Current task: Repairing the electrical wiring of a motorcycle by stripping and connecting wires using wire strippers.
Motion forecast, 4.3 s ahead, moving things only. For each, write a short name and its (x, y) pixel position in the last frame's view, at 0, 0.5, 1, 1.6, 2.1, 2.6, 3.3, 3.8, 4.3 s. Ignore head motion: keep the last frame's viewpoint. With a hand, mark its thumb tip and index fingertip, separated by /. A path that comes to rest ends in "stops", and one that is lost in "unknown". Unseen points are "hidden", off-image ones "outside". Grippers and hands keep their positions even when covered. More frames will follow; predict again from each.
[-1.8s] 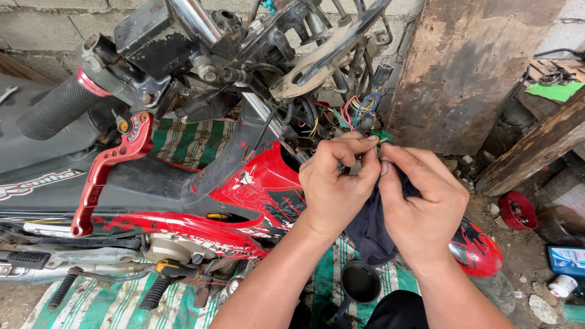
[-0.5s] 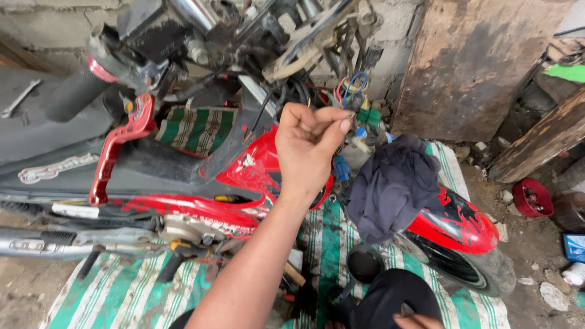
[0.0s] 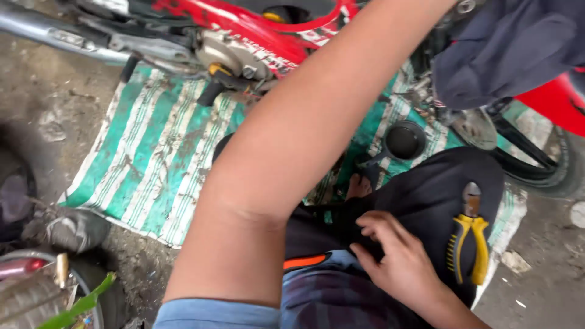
orange-handled wire strippers: (303, 262) (268, 298) (349, 304) (414, 167) (408, 161) (407, 162) (411, 167) (418, 169) (425, 183)
thin wire with metal terminal: (375, 104) (378, 104) (381, 105) (392, 109) (393, 106) (393, 106) (393, 106) (394, 110) (383, 107)
left hand: (400, 22)/(376, 21) (423, 28)/(422, 20) (372, 109)/(347, 112) (382, 115)/(358, 117) (381, 112)/(359, 114) (381, 112)/(361, 114) (379, 113)/(361, 114) (379, 114)/(360, 113) (374, 110)/(343, 107)
right hand: (356, 245)/(358, 224) outside/(262, 325) outside (434, 196)/(394, 205) (433, 194)/(393, 187) (431, 196)/(393, 185) (430, 201)/(398, 184) (439, 203)/(407, 183) (430, 224)/(405, 213)

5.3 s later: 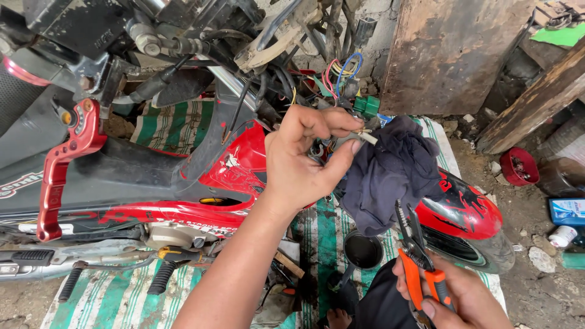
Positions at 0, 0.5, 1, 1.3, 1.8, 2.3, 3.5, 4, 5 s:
orange-handled wire strippers: (418, 259) (407, 245) (393, 229) (383, 217) (387, 198) (386, 195) (393, 195) (406, 191) (365, 217)
thin wire with metal terminal: (362, 133) (358, 125) (363, 126) (364, 125) (369, 123) (370, 124) (369, 127) (370, 126) (363, 119)
left hand: (355, 142)/(321, 137) (345, 129)/(314, 127) (351, 128)/(321, 130) (354, 128)/(323, 130) (357, 128)/(328, 133) (357, 129)/(330, 136) (357, 131)/(332, 140) (356, 129)/(337, 135) (349, 123)/(318, 120)

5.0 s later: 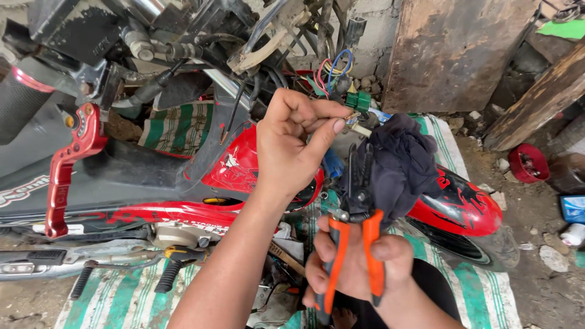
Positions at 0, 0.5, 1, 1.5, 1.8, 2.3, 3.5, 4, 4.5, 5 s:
orange-handled wire strippers: (356, 215) (334, 195) (341, 187) (344, 184) (343, 182) (344, 181) (350, 175) (384, 175) (418, 175) (431, 171)
thin wire with metal terminal: (352, 119) (351, 114) (352, 109) (352, 108) (352, 106) (352, 106) (348, 100) (360, 107) (365, 120) (359, 115)
left hand: (340, 123)/(309, 121) (336, 120)/(305, 120) (339, 117)/(306, 118) (339, 117)/(306, 116) (339, 115)/(305, 116) (339, 115)/(304, 115) (336, 110)/(304, 116) (344, 115)/(321, 112) (345, 125)/(339, 113) (343, 118)/(368, 104)
right hand: (377, 248)/(323, 225) (346, 228)/(307, 203) (352, 218)/(318, 197) (354, 215)/(319, 195) (351, 214)/(317, 194) (352, 213)/(316, 191) (358, 207)/(317, 187) (395, 206)/(363, 197) (426, 200)/(418, 220) (456, 197)/(488, 215)

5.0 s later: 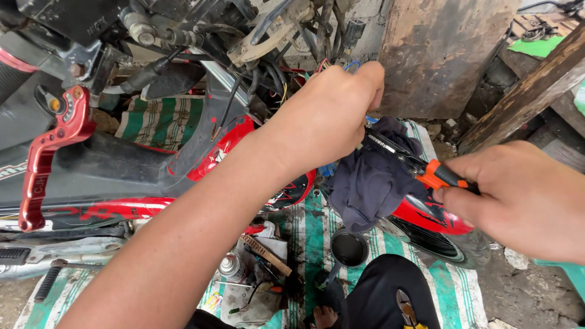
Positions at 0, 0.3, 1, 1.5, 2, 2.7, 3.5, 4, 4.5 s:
orange-handled wire strippers: (423, 169) (421, 166) (375, 178) (367, 173) (369, 171) (366, 171) (370, 172) (392, 182) (384, 184)
thin wire with metal terminal: (360, 111) (356, 108) (348, 102) (349, 100) (348, 100) (347, 100) (349, 104) (360, 118) (361, 122)
left hand: (342, 115)/(367, 102) (343, 116)/(370, 102) (339, 111)/(304, 108) (337, 111)/(304, 109) (337, 112)/(303, 110) (336, 110)/(301, 109) (334, 114)/(308, 114) (337, 118)/(335, 106) (356, 121)/(340, 97)
right hand: (445, 194)/(474, 212) (463, 185)/(475, 170) (395, 212)/(342, 199) (387, 204)/(336, 191) (386, 204)/(339, 192) (383, 202)/(338, 191) (383, 202)/(342, 191) (400, 211)/(376, 209) (391, 216)/(370, 219)

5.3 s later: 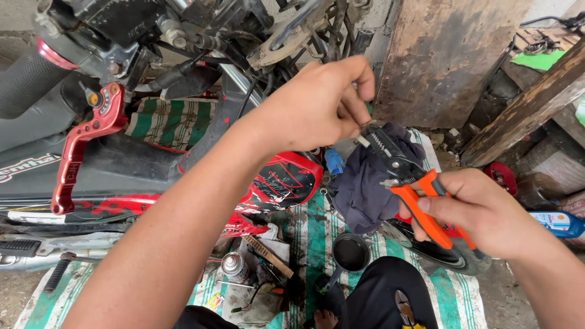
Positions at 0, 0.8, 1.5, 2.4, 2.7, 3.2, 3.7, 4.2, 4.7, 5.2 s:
orange-handled wire strippers: (409, 178) (414, 190) (419, 177) (420, 172) (420, 172) (459, 213) (423, 283) (429, 262) (409, 152) (406, 139)
thin wire with metal terminal: (367, 124) hidden hidden hidden hidden (360, 122) (370, 116) (363, 113) (352, 114) (355, 112)
left hand: (347, 125)/(362, 100) (354, 119)/(374, 106) (349, 117)/(373, 97) (341, 120)/(369, 98) (345, 115)/(373, 98) (347, 124)/(344, 106) (366, 123)/(337, 110) (356, 120)/(336, 101) (350, 121)/(330, 95) (351, 120)/(323, 101)
right hand: (419, 205)/(401, 217) (431, 218)/(404, 221) (436, 202)/(416, 215) (437, 195)/(435, 220) (433, 193)/(438, 223) (475, 244)/(425, 238) (419, 283)/(396, 274) (429, 299)/(411, 269) (418, 184)/(405, 130) (414, 173)/(401, 115)

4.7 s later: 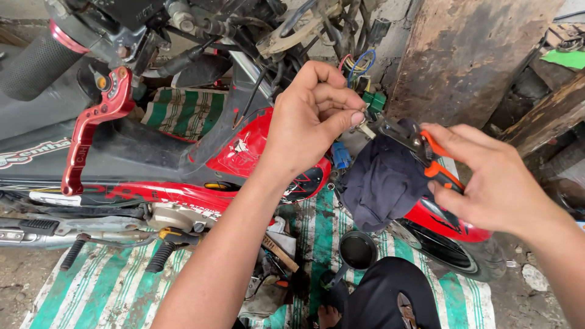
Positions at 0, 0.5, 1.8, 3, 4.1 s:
orange-handled wire strippers: (424, 152) (421, 139) (425, 141) (420, 135) (424, 133)
right hand: (432, 186)/(421, 128) (428, 174)/(417, 112) (434, 180)/(421, 114) (434, 163)/(416, 116) (443, 163)/(422, 111)

